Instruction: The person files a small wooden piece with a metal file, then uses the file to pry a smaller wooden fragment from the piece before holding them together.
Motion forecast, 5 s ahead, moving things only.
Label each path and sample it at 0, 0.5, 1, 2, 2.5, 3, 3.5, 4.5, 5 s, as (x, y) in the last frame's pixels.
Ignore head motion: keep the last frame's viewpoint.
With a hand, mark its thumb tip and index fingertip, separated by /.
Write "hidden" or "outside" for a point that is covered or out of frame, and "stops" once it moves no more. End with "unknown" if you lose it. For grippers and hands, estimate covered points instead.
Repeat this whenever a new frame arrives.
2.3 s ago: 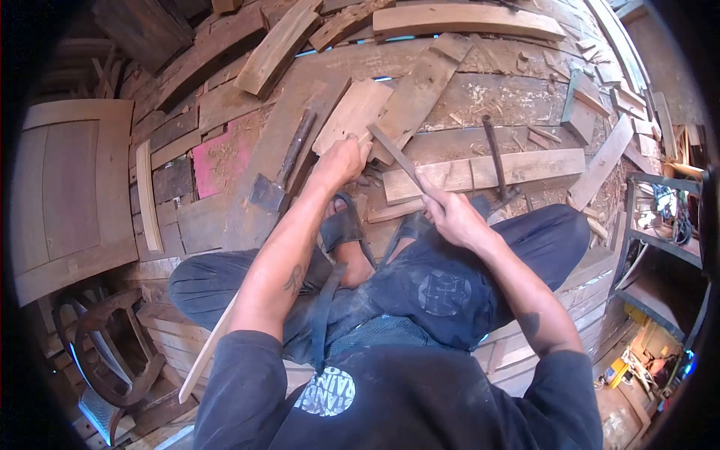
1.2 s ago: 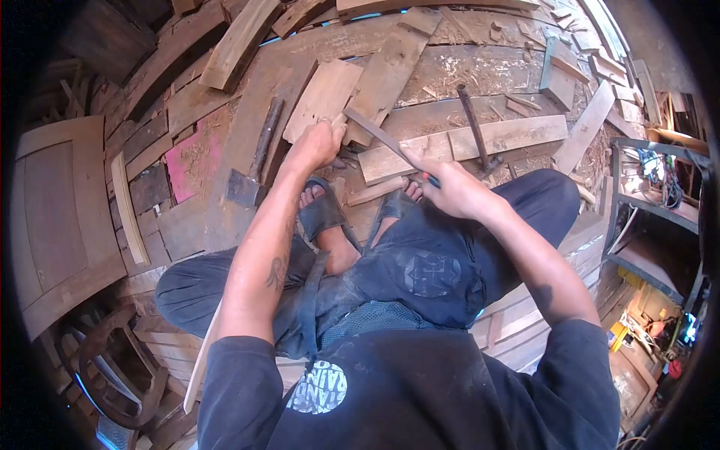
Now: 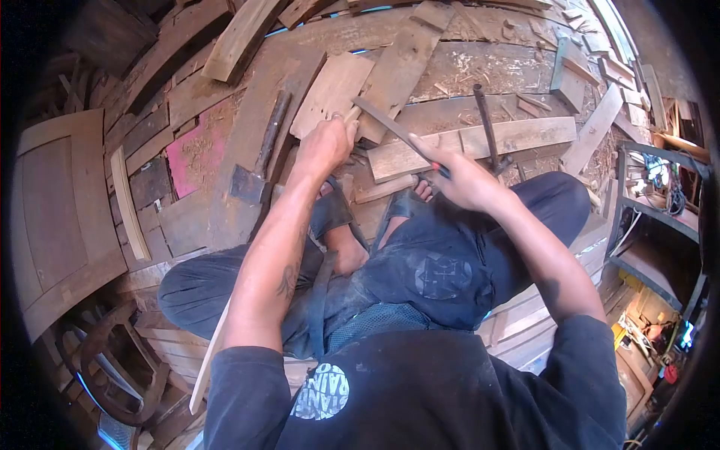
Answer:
metal file with red and black handle: (398, 132) (368, 110) (364, 103) (377, 121) (395, 132) (377, 118) (356, 102) (363, 112) (392, 129)
right hand: (440, 177)/(411, 137) (407, 149)/(384, 115) (403, 142)/(378, 108) (413, 172)/(391, 133) (445, 169)/(409, 134) (427, 160)/(393, 124) (399, 135)/(370, 104) (401, 158)/(380, 120) (431, 175)/(406, 133)

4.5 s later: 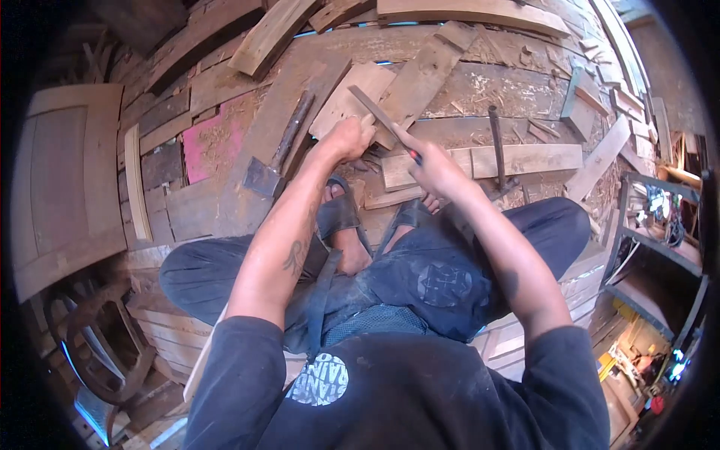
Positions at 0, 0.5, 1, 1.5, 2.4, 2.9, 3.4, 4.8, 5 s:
metal file with red and black handle: (384, 120) (409, 139) (419, 144) (407, 136) (374, 105) (381, 115) (432, 142) (403, 137) (371, 103)
left hand: (374, 133)/(358, 133) (370, 137)/(355, 132) (374, 138)/(354, 132) (376, 138)/(353, 134) (370, 135)/(357, 134) (371, 135)/(358, 140) (377, 131)/(369, 118) (374, 127)/(355, 135) (373, 128)/(356, 133)
right hand: (415, 168)/(398, 130) (441, 187)/(422, 144) (453, 193)/(428, 153) (442, 186)/(417, 147) (409, 149)/(388, 113) (416, 163)/(397, 127) (447, 192)/(443, 154) (438, 179)/(412, 144) (402, 134)/(380, 108)

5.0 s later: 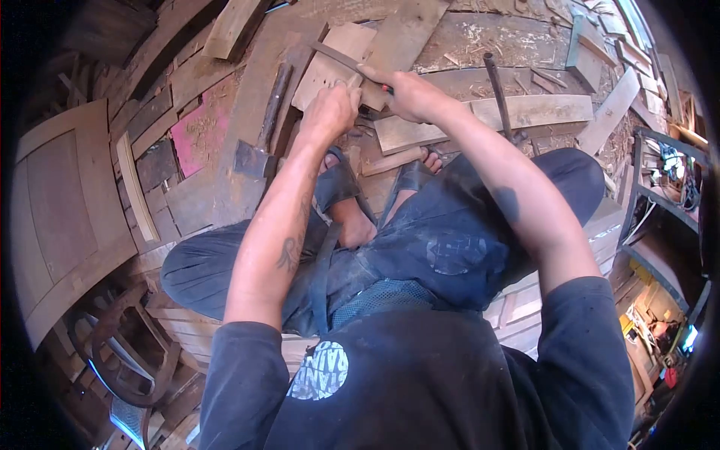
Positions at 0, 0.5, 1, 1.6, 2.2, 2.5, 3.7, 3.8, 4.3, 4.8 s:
metal file with red and black handle: (351, 64) (357, 71) (387, 89) (380, 85) (382, 84) (368, 71) (385, 82) (403, 96) (384, 84) (360, 70)
right hand: (390, 93)/(363, 68) (403, 108)/(373, 78) (433, 128)/(400, 92) (428, 124)/(395, 91) (433, 128)/(395, 94) (422, 104)/(383, 77) (447, 118)/(400, 88) (456, 133)/(410, 96) (437, 119)/(399, 91) (405, 104)/(376, 73)

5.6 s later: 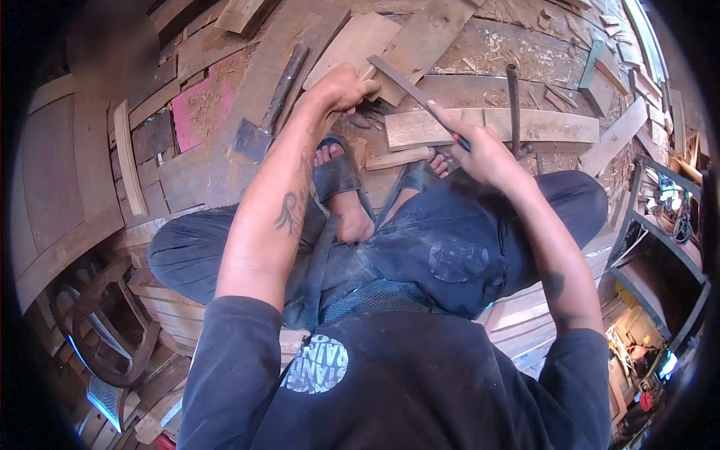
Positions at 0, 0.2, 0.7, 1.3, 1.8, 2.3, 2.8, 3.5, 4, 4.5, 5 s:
metal file with red and black handle: (419, 96) (384, 65) (476, 66) (438, 109) (379, 70) (378, 61) (403, 78) (397, 77) (391, 73) (382, 64) (397, 73)
long thin wooden stick: (367, 74) (367, 74) (368, 88) (365, 94) (368, 97) (373, 94) (378, 95) (379, 98) (378, 95) (370, 94) (368, 90)
left hand: (378, 87)/(357, 98) (376, 87)/(358, 86) (368, 116)/(351, 115) (367, 117)/(346, 116) (368, 117)/(350, 112) (361, 121)/(351, 116) (357, 125)/(360, 99) (360, 125)/(361, 103) (364, 122)/(357, 102) (375, 121)/(359, 105) (374, 107)/(354, 95)
right hand: (459, 141)/(427, 102) (426, 105)/(402, 73) (491, 128)/(487, 83) (474, 159)/(455, 117) (428, 108)/(398, 74) (417, 100)/(390, 65) (438, 128)/(416, 85) (439, 123)/(412, 85) (434, 116)/(404, 79) (427, 109)/(399, 72) (440, 120)/(410, 81)

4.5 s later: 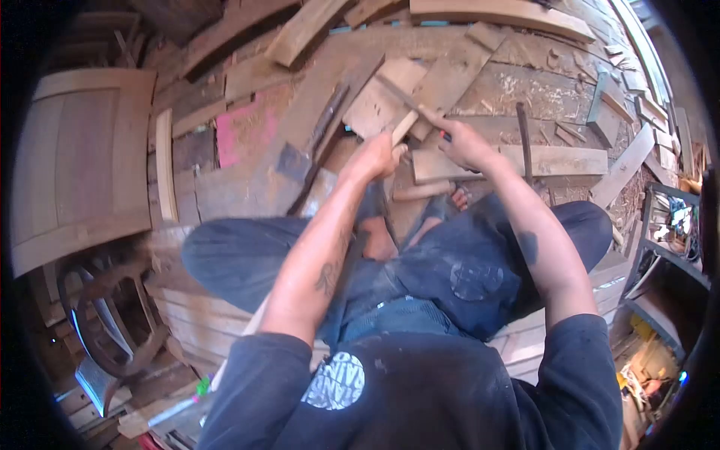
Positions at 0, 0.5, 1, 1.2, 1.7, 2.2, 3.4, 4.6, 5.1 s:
metal file with red and black handle: (412, 102) (424, 110) (446, 129) (410, 94) (419, 108) (463, 144) (430, 167) (417, 201) (442, 215)
long thin wooden stick: (402, 128) (400, 125) (400, 120) (401, 117) (398, 114) (390, 120) (399, 209) (425, 213) (428, 213)
left hand: (405, 152)/(392, 138) (404, 140)/(387, 129) (404, 129)/(384, 138) (407, 129)/(382, 134) (399, 122)/(379, 134) (401, 117)/(391, 131) (403, 222)/(411, 220) (413, 248)/(424, 253) (416, 224)/(424, 238)
right hand: (449, 143)/(426, 110) (460, 152)/(435, 117) (478, 174)/(455, 136) (444, 131)/(418, 98) (457, 146)/(431, 111) (493, 182)/(475, 146) (469, 187)/(474, 185) (451, 200)/(441, 186) (465, 219)/(441, 189)

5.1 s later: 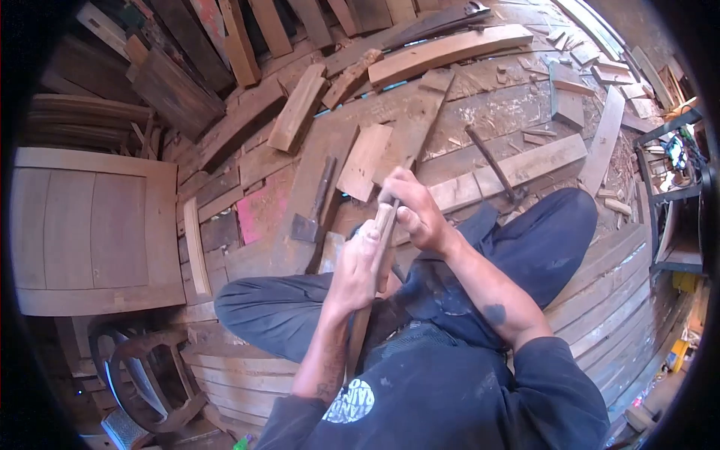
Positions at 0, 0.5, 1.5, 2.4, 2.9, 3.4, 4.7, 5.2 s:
metal file with red and black handle: (388, 219) (378, 189) (365, 188) (384, 163) (406, 155) (408, 152) (362, 186) (362, 186)
long thin wooden stick: (381, 223) (364, 224) (344, 224) (344, 221) (345, 223) (345, 222) (328, 267) (352, 205)
left hand: (371, 230)/(388, 245) (359, 218)/(382, 232) (335, 199)/(360, 219) (335, 208)/(360, 221) (360, 212)/(364, 217) (356, 210)/(357, 201) (330, 164)/(335, 166) (345, 205)/(359, 201)
right hand: (398, 214)/(388, 205) (390, 190)/(391, 193) (377, 195)/(385, 202) (396, 181)/(388, 200) (409, 163)/(398, 180) (410, 164)/(404, 188) (379, 198)/(379, 216) (374, 191)/(380, 195)

